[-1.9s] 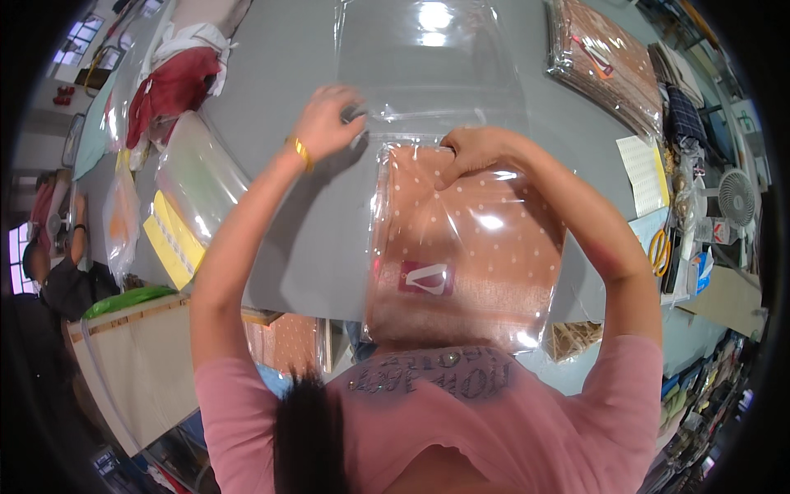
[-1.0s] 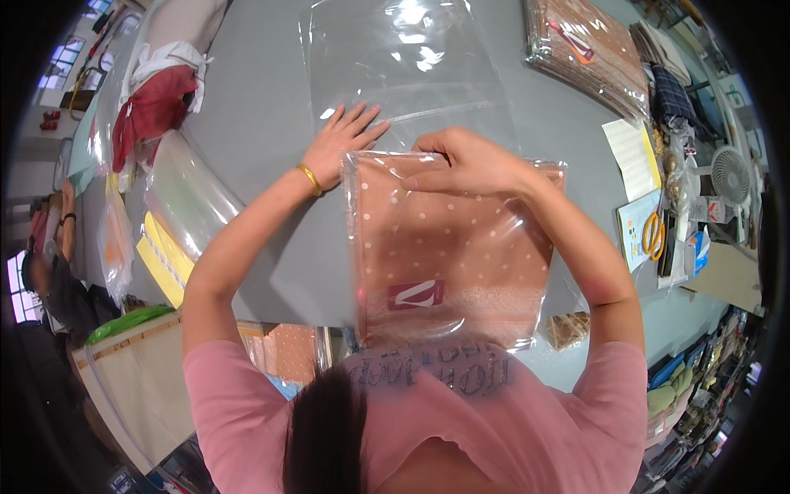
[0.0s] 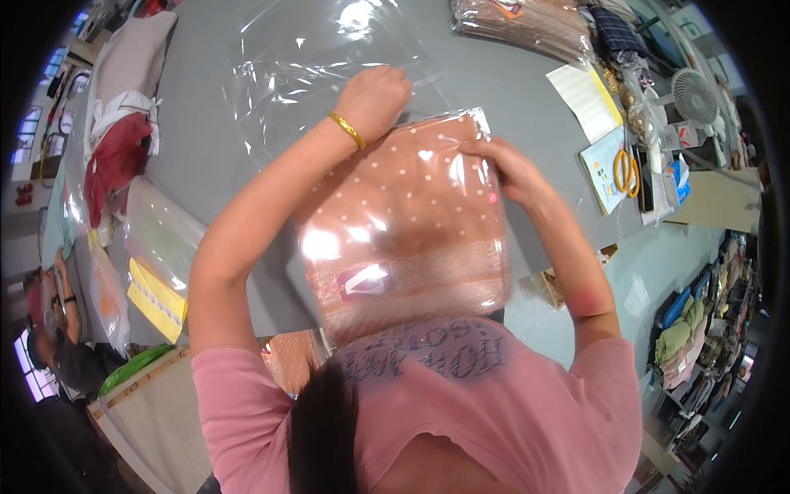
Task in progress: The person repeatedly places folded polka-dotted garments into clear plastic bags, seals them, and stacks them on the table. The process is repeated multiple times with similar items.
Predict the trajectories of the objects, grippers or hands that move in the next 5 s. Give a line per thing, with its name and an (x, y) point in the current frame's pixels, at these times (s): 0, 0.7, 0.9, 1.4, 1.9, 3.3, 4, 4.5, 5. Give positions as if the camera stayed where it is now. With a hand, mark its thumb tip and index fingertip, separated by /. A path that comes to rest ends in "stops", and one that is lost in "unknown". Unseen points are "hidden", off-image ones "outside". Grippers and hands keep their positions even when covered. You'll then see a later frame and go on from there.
bundle of folded peach polka-dot garments: (405, 225) (396, 238) (394, 238) (383, 227) (383, 228) (375, 218) (363, 204) (341, 173) (325, 154)
clear plastic bag: (331, 80) (334, 89) (341, 86) (346, 129) (355, 183) (366, 210) (360, 210) (341, 174) (310, 180)
left hand: (393, 98)/(399, 88) (424, 112)/(425, 106) (433, 130)/(441, 118) (272, 205)/(287, 201) (284, 260)/(300, 252) (326, 293)/(302, 265) (333, 281)/(299, 265) (422, 260)/(398, 228) (328, 279)/(305, 271)
right hand: (464, 140)/(454, 147) (441, 134)/(437, 131) (445, 135)/(450, 131) (465, 141)/(454, 139) (491, 178)/(482, 171) (466, 217)/(468, 191) (412, 237)/(404, 231) (386, 216)/(386, 210) (405, 217)/(410, 187)

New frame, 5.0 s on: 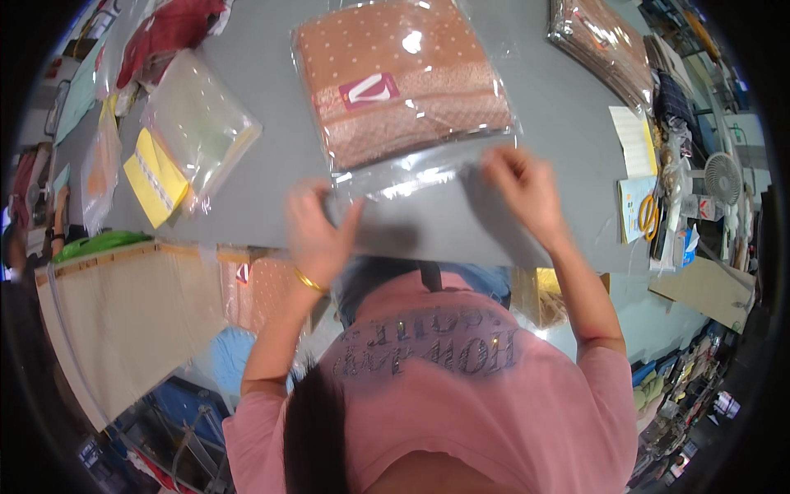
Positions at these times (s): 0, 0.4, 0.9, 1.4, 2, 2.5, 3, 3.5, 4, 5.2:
bundle of folded peach polka-dot garments: (397, 77) (397, 77) (397, 77) (397, 77) (397, 77) (397, 77) (411, 114) (462, 91) (624, 32) (592, 28)
clear plastic bag: (401, 89) (407, 100) (408, 92) (406, 100) (405, 104) (411, 101) (410, 114) (455, 93) (627, 32) (592, 28)
thin adhesive backing strip: hidden (420, 178) (426, 174) (544, 201) hidden hidden hidden hidden hidden hidden
left hand: (364, 202)/(343, 185) (334, 185)/(342, 194) (326, 184)/(337, 192) (322, 209)/(345, 187) (334, 202)/(343, 189) (324, 194)/(328, 191) (317, 180)/(305, 160) (353, 68)/(354, 60) outside (299, 293)/(293, 287)
right hand: (469, 164)/(477, 143) (424, 184)/(420, 177) (356, 213)/(362, 202) (592, 205)/(581, 172) (630, 293)/(630, 283) (530, 146)/(524, 143) (519, 135)/(525, 123) (556, 87)/(547, 76) (658, 67)/(656, 72) (320, 290)/(312, 288)

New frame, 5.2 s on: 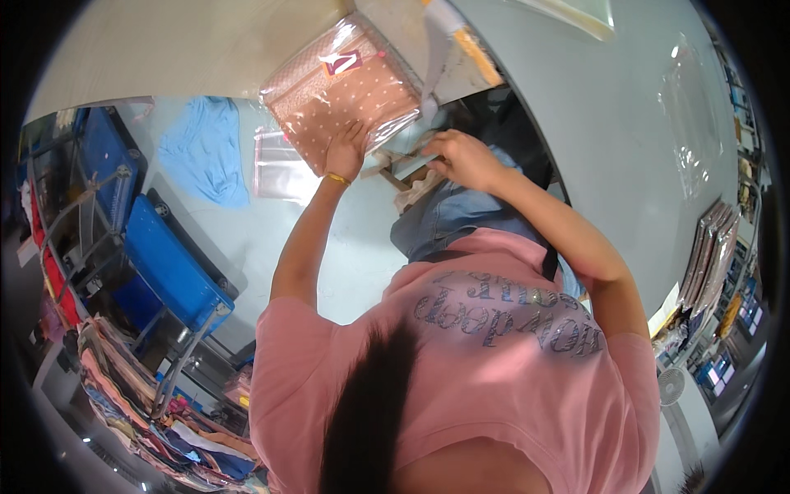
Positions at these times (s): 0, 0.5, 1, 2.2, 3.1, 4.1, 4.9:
left hand: (368, 136)/(366, 126) (360, 120)/(359, 121) stops
right hand: (433, 165)/(426, 154) (403, 124)/(407, 122) (394, 124)/(392, 120) (392, 131)/(390, 121) (401, 123)/(389, 116) stops

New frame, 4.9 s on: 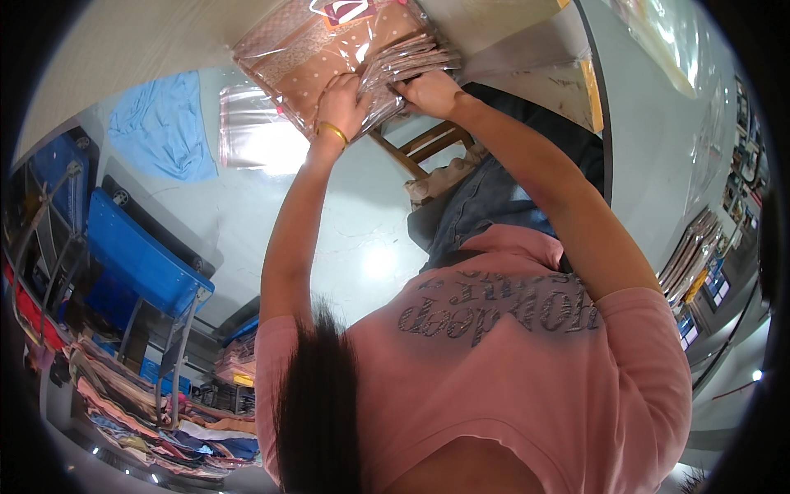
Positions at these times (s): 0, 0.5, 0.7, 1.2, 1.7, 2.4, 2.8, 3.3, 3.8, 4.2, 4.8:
bundle of folded peach polka-dot garments: (333, 54) (333, 56) (333, 55) (332, 53) (332, 53) (334, 69) (341, 77) (319, 163) (654, 224) (637, 217) (641, 230)
left hand: (367, 93)/(361, 85) (373, 95)/(365, 82) (371, 94)/(364, 82) (377, 94)/(366, 82) (379, 96)/(363, 84) (354, 139)/(347, 114) (291, 118)/(281, 113) (234, 255)/(214, 248) (658, 189)/(654, 160) (637, 181)/(630, 150) (689, 123)/(692, 120)
right hand: (407, 94)/(400, 88) (407, 89)/(403, 82) (409, 101)/(393, 91) (401, 106)/(391, 96) (407, 91)/(406, 90) (407, 58)/(403, 73) (408, 104)/(411, 88) (475, 224)/(474, 182) (629, 282)/(628, 269) (674, 202)/(672, 185) (673, 198)/(662, 181)

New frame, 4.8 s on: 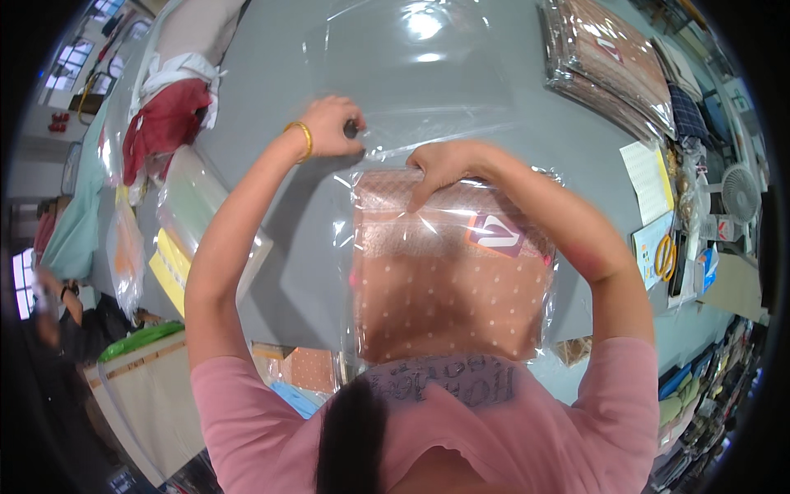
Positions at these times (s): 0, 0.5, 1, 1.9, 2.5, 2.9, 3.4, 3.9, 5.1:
bundle of folded peach polka-dot garments: (451, 266) (454, 267) (454, 268) (438, 272) (438, 268) (440, 262) (443, 265) (431, 270) (443, 267)
clear plastic bag: (413, 72) (411, 72) (412, 78) (392, 114) (397, 116) (421, 98) (412, 103) (426, 124) (439, 186)
left hand: (352, 139)/(355, 122) (351, 130)/(361, 109) (367, 124)/(377, 100) (360, 180)/(315, 173) (369, 210)/(312, 166) (363, 213)/(322, 162) (500, 148)/(503, 144) (503, 194)/(513, 173) (339, 257)/(352, 247)
right hand: (413, 212)/(422, 193) (402, 205)/(425, 187) (403, 211)/(419, 183) (401, 218)/(421, 159) (520, 190)/(501, 182) (520, 181)/(504, 177) (521, 174)/(510, 178) (522, 177)/(524, 184) (549, 251)/(541, 250)

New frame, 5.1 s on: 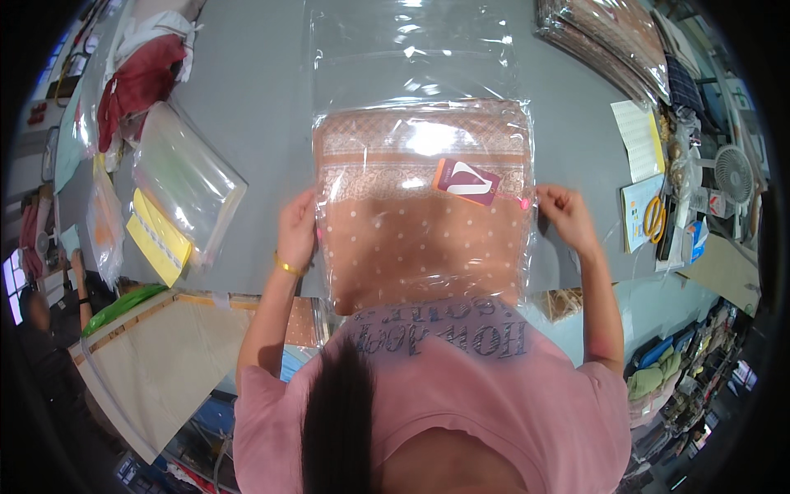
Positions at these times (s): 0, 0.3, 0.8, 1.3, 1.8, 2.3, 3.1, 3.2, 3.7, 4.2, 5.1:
bundle of folded peach polka-dot garments: (423, 207) (421, 209) (418, 183) (409, 181) (373, 114) (368, 123) (362, 154) (369, 150) (362, 127) (365, 116) (366, 112)
clear plastic bag: (420, 123) (414, 168) (415, 174) (406, 174) (376, 118) (373, 132) (371, 146) (375, 151) (364, 134) (367, 125) (370, 118)
left hand: (315, 199)/(328, 188) (293, 255)/(329, 234) (360, 245)/(362, 216) (425, 322)/(423, 310) (450, 239)/(420, 191) (440, 264)/(425, 220) (314, 229)/(325, 233) (311, 231)/(324, 233) (354, 196)/(353, 167) (365, 196)/(366, 172) (390, 187)/(397, 157)
right hand: (535, 197)/(526, 195) (534, 234)/(523, 224) (552, 232)/(551, 217) (443, 227)/(439, 212) (395, 147)/(407, 123) (406, 172)/(400, 166) (364, 226)/(360, 209) (360, 238)/(352, 231) (392, 224)/(375, 207) (409, 213)/(393, 194) (344, 100)/(371, 54)

